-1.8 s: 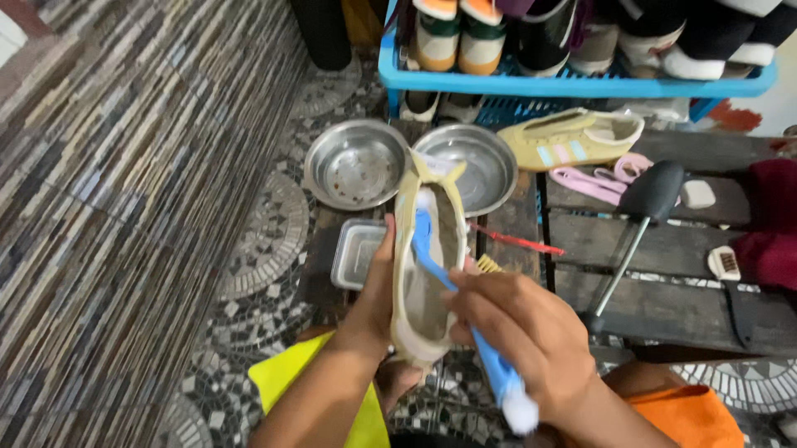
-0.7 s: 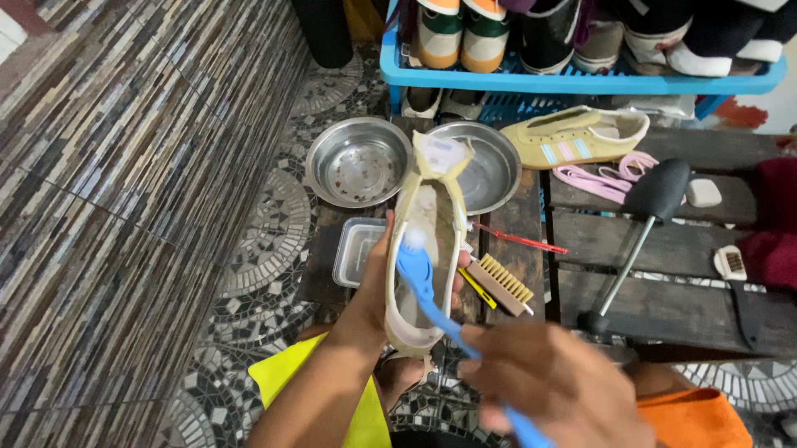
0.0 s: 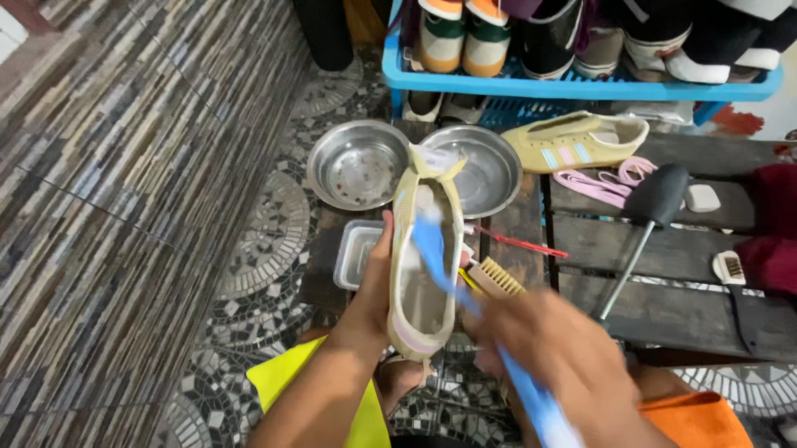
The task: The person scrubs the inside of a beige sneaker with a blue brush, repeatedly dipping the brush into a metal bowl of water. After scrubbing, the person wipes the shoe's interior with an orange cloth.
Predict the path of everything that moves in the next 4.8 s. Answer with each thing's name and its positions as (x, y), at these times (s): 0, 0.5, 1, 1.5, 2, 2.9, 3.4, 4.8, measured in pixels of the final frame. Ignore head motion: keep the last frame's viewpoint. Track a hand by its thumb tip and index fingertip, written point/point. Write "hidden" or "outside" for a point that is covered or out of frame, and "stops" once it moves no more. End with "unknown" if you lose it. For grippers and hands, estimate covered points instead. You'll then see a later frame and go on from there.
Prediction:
beige sneaker with pastel stripes: (426, 255) (424, 249) (425, 254) (421, 241) (413, 234) (418, 244) (413, 236) (425, 259)
long blue scrub brush: (484, 324) (490, 325) (479, 296) (475, 330) (469, 354) (543, 323) hidden (450, 335)
left hand: (384, 209)/(461, 237) (379, 207)/(459, 231) (379, 208)/(459, 215) (374, 208)/(436, 203) (362, 206)/(433, 198) (367, 206)/(450, 220) (357, 206)/(434, 199) (383, 208)/(473, 240)
right hand: (471, 331)/(475, 303) (471, 333)/(480, 313) (469, 320)/(472, 290) (462, 351)/(468, 327) (460, 394)/(463, 363) (563, 373)/(529, 329) unknown

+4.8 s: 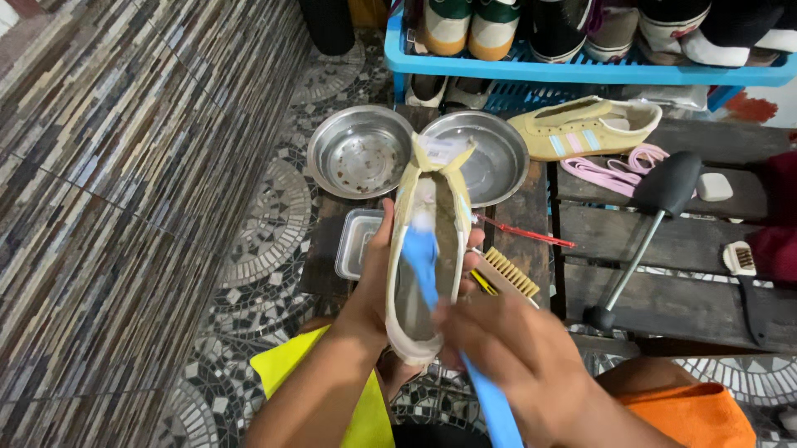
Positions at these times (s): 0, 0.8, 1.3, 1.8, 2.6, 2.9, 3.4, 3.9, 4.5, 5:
beige sneaker with pastel stripes: (427, 254) (428, 258) (430, 266) (438, 261) (436, 270) (438, 271) (440, 263) (423, 253) (425, 254) (424, 242)
long blue scrub brush: (453, 333) (453, 331) (475, 324) (477, 313) (473, 316) (478, 312) (482, 320) (462, 350) (458, 355) (461, 343)
left hand: (385, 201)/(477, 234) (396, 202)/(476, 226) (397, 207)/(476, 239) (397, 202)/(480, 241) (405, 203)/(482, 253) (404, 206)/(469, 245) (402, 203)/(469, 241) (383, 200)/(466, 227) (380, 198)/(466, 219) (374, 201)/(450, 205)
right hand: (443, 356)/(438, 318) (457, 349)/(441, 319) (453, 319)/(446, 293) (475, 311)/(453, 282) (457, 308)/(453, 278) (466, 293)/(454, 266) (463, 315)/(458, 283) (453, 351)/(450, 319) (462, 361)/(451, 327) (448, 360)/(445, 329)

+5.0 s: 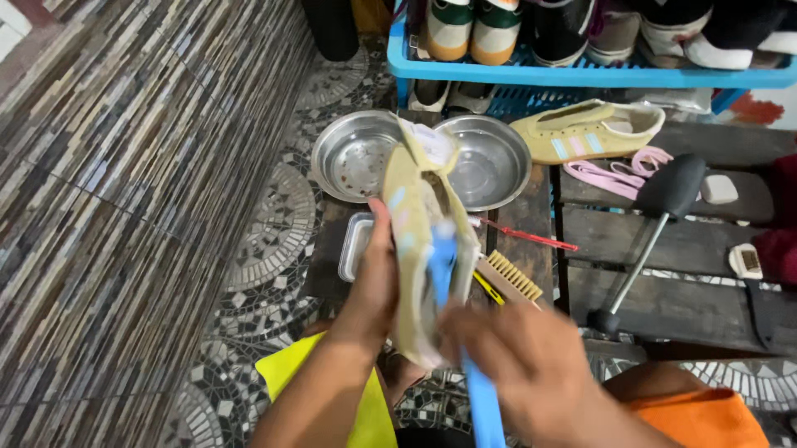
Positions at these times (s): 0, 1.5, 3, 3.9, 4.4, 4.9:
beige sneaker with pastel stripes: (426, 243) (415, 240) (388, 228) (352, 222) (382, 232) (436, 253)
long blue scrub brush: (463, 342) (465, 367) (610, 351) (577, 379) (452, 379) (465, 340)
left hand: (376, 202)/(452, 206) (362, 200)/(431, 187) (325, 199)/(437, 190) (288, 247)/(399, 183) (326, 210)/(412, 182) (377, 212)/(488, 244)
right hand: (450, 360)/(447, 328) (469, 389)/(454, 350) (664, 376)/(611, 333) (630, 415)/(573, 371) (451, 415)/(441, 372) (455, 363)/(440, 324)

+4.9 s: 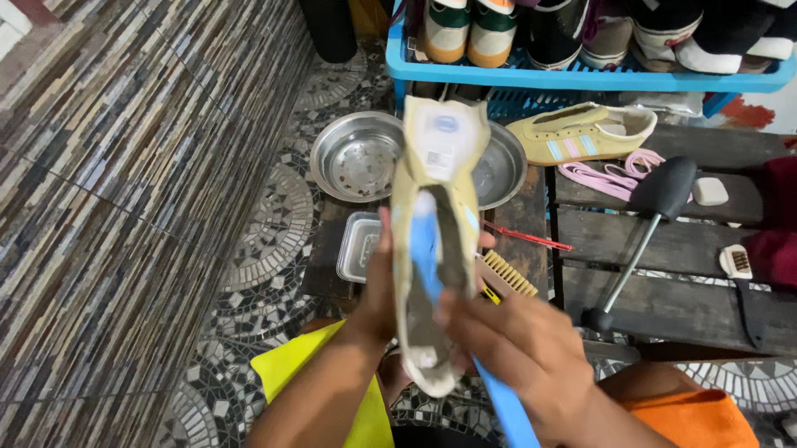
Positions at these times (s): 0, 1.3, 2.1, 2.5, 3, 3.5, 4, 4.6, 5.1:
beige sneaker with pastel stripes: (435, 251) (411, 239) (400, 234) (439, 235) (431, 237) (440, 245) (443, 271) (445, 280) (400, 245)
long blue scrub brush: (463, 333) (464, 361) (647, 237) (560, 227) (538, 223) (545, 232) stops
orange cloth: (691, 419) (691, 419) (691, 419) (691, 419) (691, 419) (691, 419) (691, 419) outside (611, 291)
left hand: (378, 211)/(486, 242) (362, 202)/(446, 209) (350, 197)/(430, 195) (398, 193)/(469, 201) (395, 194)/(461, 205) (403, 199)/(471, 209) (428, 219)/(492, 247) (439, 228)/(495, 249) (361, 218)/(456, 209)
right hand: (453, 355)/(439, 318) (455, 380)/(449, 348) (621, 224)/(595, 215) (555, 226)/(546, 214) (516, 230)/(516, 216) (556, 217)/(558, 196) (590, 404)/(563, 356) outside/(576, 420) (637, 282)/(624, 232)

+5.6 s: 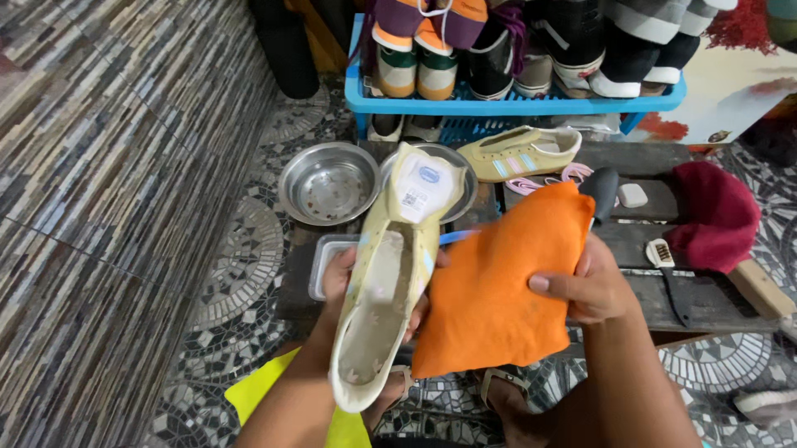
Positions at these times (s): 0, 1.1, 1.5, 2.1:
beige sneaker with pastel stripes: (387, 281) (378, 266) (397, 277) (384, 247)
orange cloth: (504, 284) (482, 271) (476, 316) (477, 345)
left hand: (346, 245)/(438, 262) (343, 249)/(416, 233) (357, 253)/(419, 252) (352, 262)/(398, 204)
right hand: (525, 286)/(529, 232) (498, 286)/(503, 263) (486, 327)/(488, 321) (470, 343)/(463, 307)

